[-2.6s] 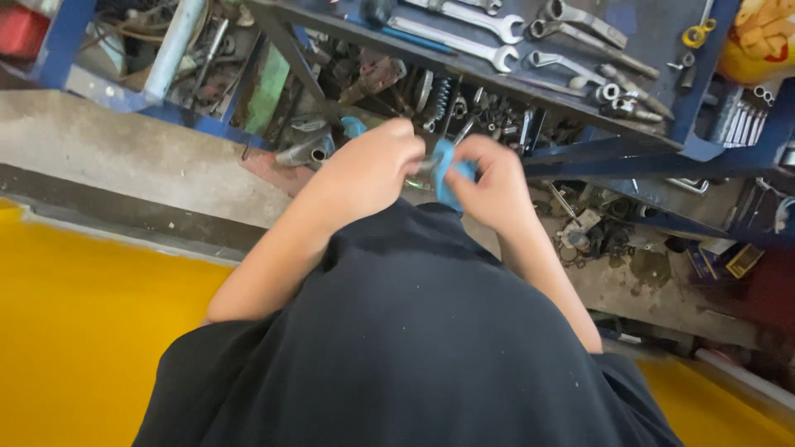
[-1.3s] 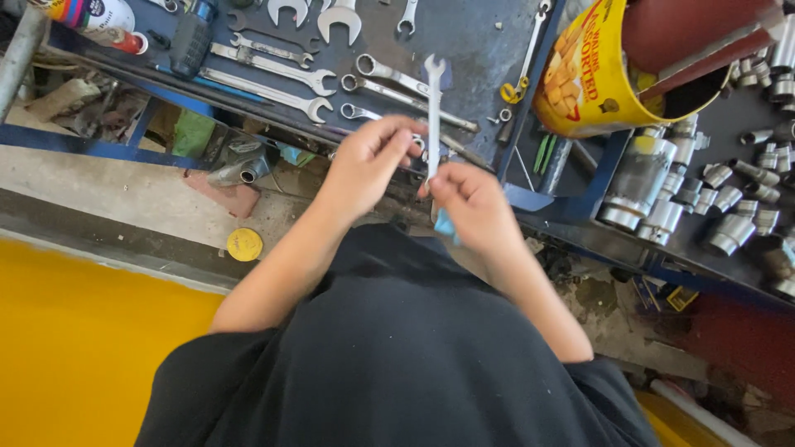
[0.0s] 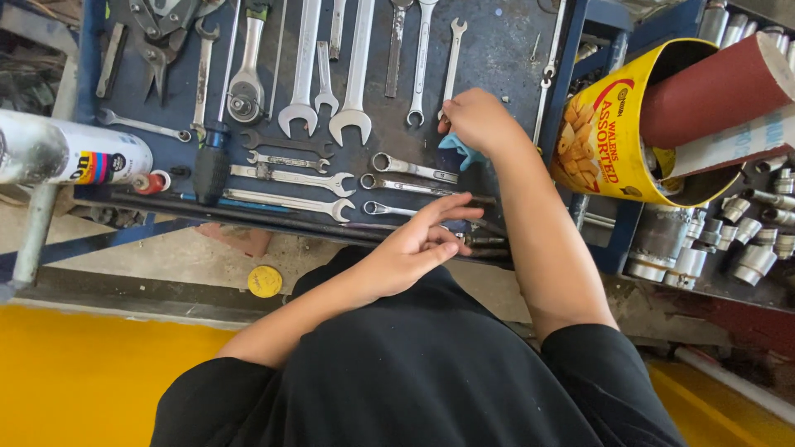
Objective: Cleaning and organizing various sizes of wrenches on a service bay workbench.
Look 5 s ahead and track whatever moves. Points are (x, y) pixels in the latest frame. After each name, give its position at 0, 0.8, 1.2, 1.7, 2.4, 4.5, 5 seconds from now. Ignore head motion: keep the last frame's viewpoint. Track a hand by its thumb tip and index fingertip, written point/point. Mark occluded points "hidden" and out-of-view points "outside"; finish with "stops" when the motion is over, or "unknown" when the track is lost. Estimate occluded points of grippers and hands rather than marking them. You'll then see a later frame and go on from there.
blue cleaning cloth: (462, 150) hidden hidden hidden (486, 274) (552, 355) (556, 352)
medium-small silver open-end wrench: (452, 68) (449, 71) (448, 66) (450, 64) (463, 130) (463, 130) hidden
left hand: (454, 247)/(469, 197) (424, 107)/(422, 83) (427, 103)/(424, 80) (421, 105)/(422, 79) (477, 273)/(479, 248) unknown
right hand: (444, 103)/(445, 129) (445, 98)/(456, 73) (446, 92)/(453, 70) (443, 92)/(458, 70) (491, 264)/(494, 241) (563, 323)/(558, 320) (569, 322)/(563, 319)

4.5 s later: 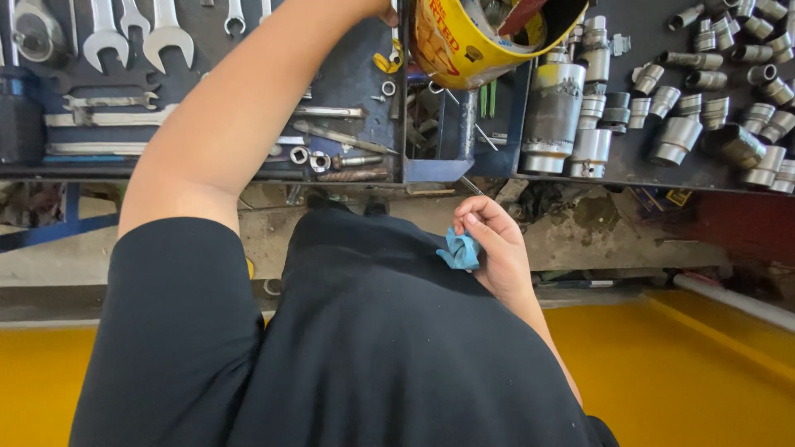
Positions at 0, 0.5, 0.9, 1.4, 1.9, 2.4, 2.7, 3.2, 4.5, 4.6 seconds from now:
blue cleaning cloth: (460, 251) (466, 248) (472, 242) (450, 229) (399, 239) (269, 249) (235, 247) (245, 249) (326, 221) (336, 210)
small silver open-end wrench: (395, 45) hidden hidden hidden hidden hidden hidden (134, 286) (313, 225) (328, 212)
right hand: (468, 215)/(462, 213) (475, 214)/(469, 212) (496, 206)/(474, 203) (475, 217)/(468, 210) (420, 229)/(439, 207) (316, 251)/(310, 242) (283, 256)/(270, 232) (236, 256)/(238, 238) (324, 226)/(322, 214) (336, 217)/(337, 201)

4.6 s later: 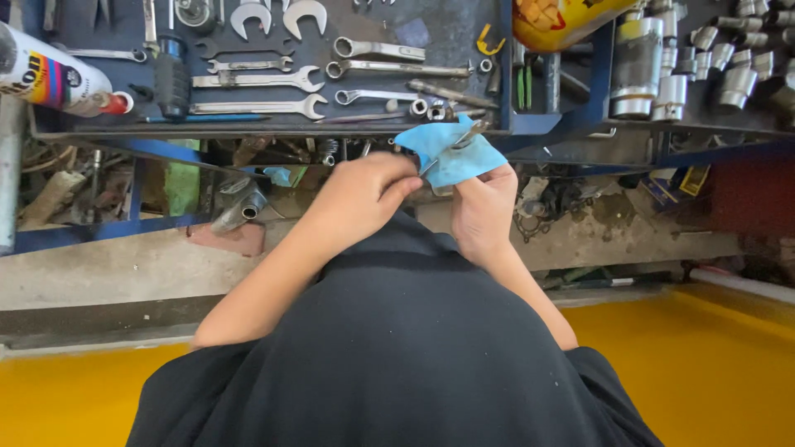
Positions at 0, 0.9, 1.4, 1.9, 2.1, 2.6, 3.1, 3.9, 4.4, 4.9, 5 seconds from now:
blue cleaning cloth: (452, 151) (514, 144) (526, 158) (533, 181) (529, 185) (514, 182) (520, 174) (469, 30) (441, 23) hidden hidden
small silver open-end wrench: (447, 151) (478, 163) (468, 74) (512, 124) (510, 127) (497, 110) (451, 66) outside outside outside outside
left hand: (418, 185)/(413, 182) (443, 197)/(435, 194) (483, 128)/(487, 130) (535, 164)/(538, 159) (531, 167)/(536, 159) (522, 148)/(525, 145) (461, 106)/(460, 116) (459, 108)/(463, 108) (390, 105)/(397, 102) (393, 95)/(401, 92) (392, 94)/(400, 91)
right hand: (452, 158)/(453, 143) (512, 149)/(510, 146) (523, 166)/(521, 167) (528, 183)/(524, 179) (526, 183)/(519, 177) (514, 175)/(510, 169) (523, 172)/(532, 157) outside outside outside outside

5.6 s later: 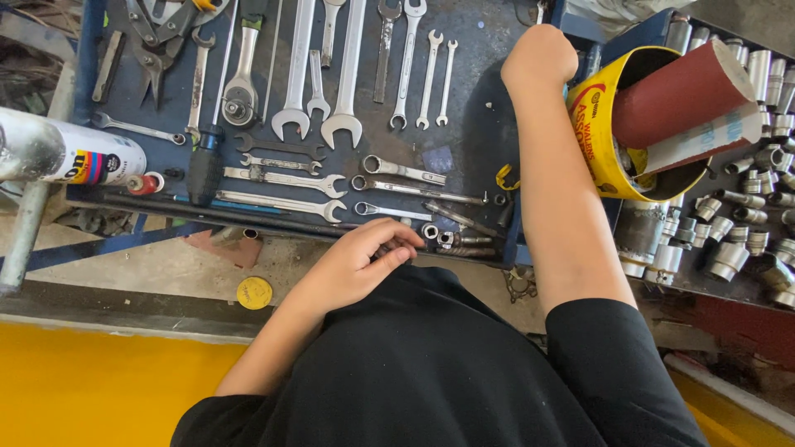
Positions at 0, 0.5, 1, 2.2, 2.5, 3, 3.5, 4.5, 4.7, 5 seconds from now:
blue cleaning cloth: hidden (565, 92) (459, 289) (433, 345) (446, 383) (441, 370) (430, 366) (302, 324) (293, 319) (271, 319)
small silver open-end wrench: (540, 16) (481, 134) (418, 259) (389, 442) outside outside outside (152, 430) (127, 439) (173, 381)
left hand: (409, 252)/(417, 243) (410, 258)/(418, 249) (404, 259)/(413, 251) (387, 368)/(386, 364) (410, 386)/(410, 380) (415, 380)/(416, 374) (387, 379)/(387, 375) (222, 358)/(219, 354) (208, 364)/(203, 360) (203, 354)/(198, 349)
right hand: (524, 59)/(538, 47) (516, 62)/(531, 53) (434, 256)/(433, 254) (473, 344)/(438, 339) (485, 394)/(450, 363) (480, 366)/(454, 363) (453, 369)/(428, 346) (309, 314)/(296, 300) (290, 315)/(284, 305) (280, 311)/(276, 299)

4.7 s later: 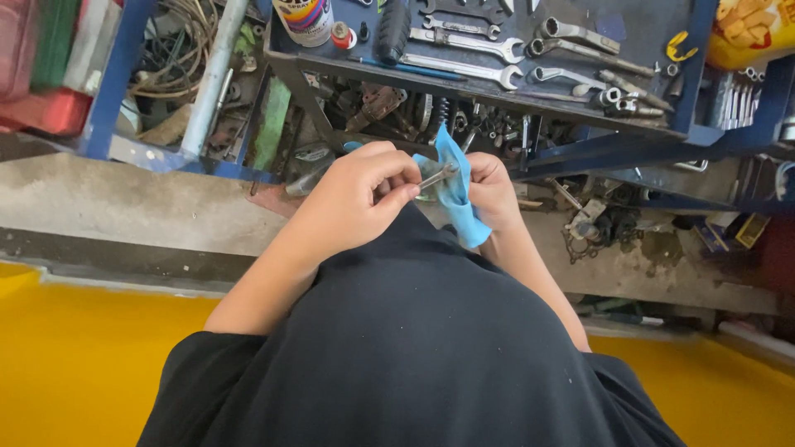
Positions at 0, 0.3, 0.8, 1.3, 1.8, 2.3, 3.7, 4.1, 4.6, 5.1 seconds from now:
blue cleaning cloth: (456, 189) (437, 185) (455, 175) (493, 175) (524, 166) (644, 148) (652, 196) (661, 166) (649, 129) (631, 44)
small silver open-end wrench: (425, 183) (420, 172) (422, 170) (406, 153) (523, 150) (663, 140) (712, 131) (717, 111) (698, 26) outside
left hand: (415, 191)/(413, 184) (407, 183)/(406, 174) (408, 178)/(408, 170) (390, 160)/(391, 152) (487, 165)/(488, 157) (581, 172)/(580, 180) (670, 99)/(668, 95) (665, 83)/(662, 76) (636, 88)/(635, 77) (636, 90)/(637, 84)
right hand: (454, 184)/(446, 175) (449, 174)/(446, 163) (465, 170)/(465, 163) (499, 174)/(499, 159) (523, 170)/(520, 156) (664, 134)/(663, 128) (654, 190)/(646, 183) (664, 175)/(655, 168) (657, 109)/(646, 111) (648, 28)/(636, 40)

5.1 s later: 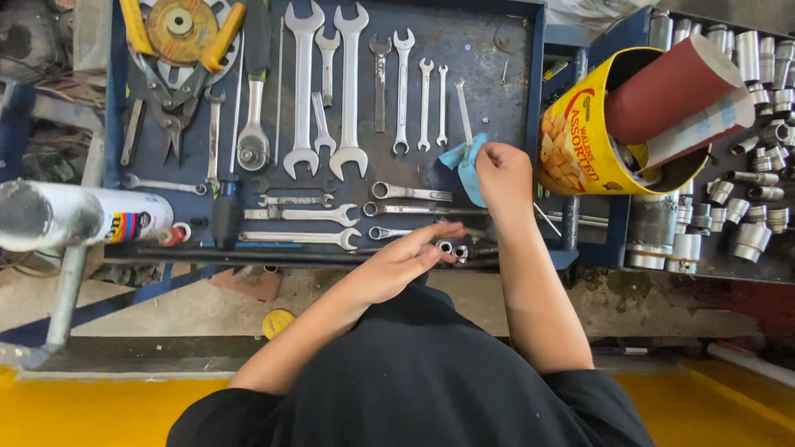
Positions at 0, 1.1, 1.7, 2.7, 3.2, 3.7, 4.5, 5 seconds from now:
blue cleaning cloth: (468, 165) (464, 159) (477, 213) (392, 259) (396, 258) (404, 260) (402, 268) (398, 274)
left hand: (437, 252)/(457, 225) (438, 245)/(451, 238) (446, 248)/(445, 216) (379, 257)/(383, 236) (386, 257)/(391, 237) (393, 259)/(400, 240) (392, 268)/(400, 248) (389, 274)/(398, 256)
right hand: (479, 151)/(473, 160) (479, 146)/(483, 160) (486, 207)/(491, 208) (459, 165)/(468, 136) (464, 158)/(461, 134) (466, 146)/(459, 133) (463, 147)/(458, 136) (472, 147)/(466, 135)

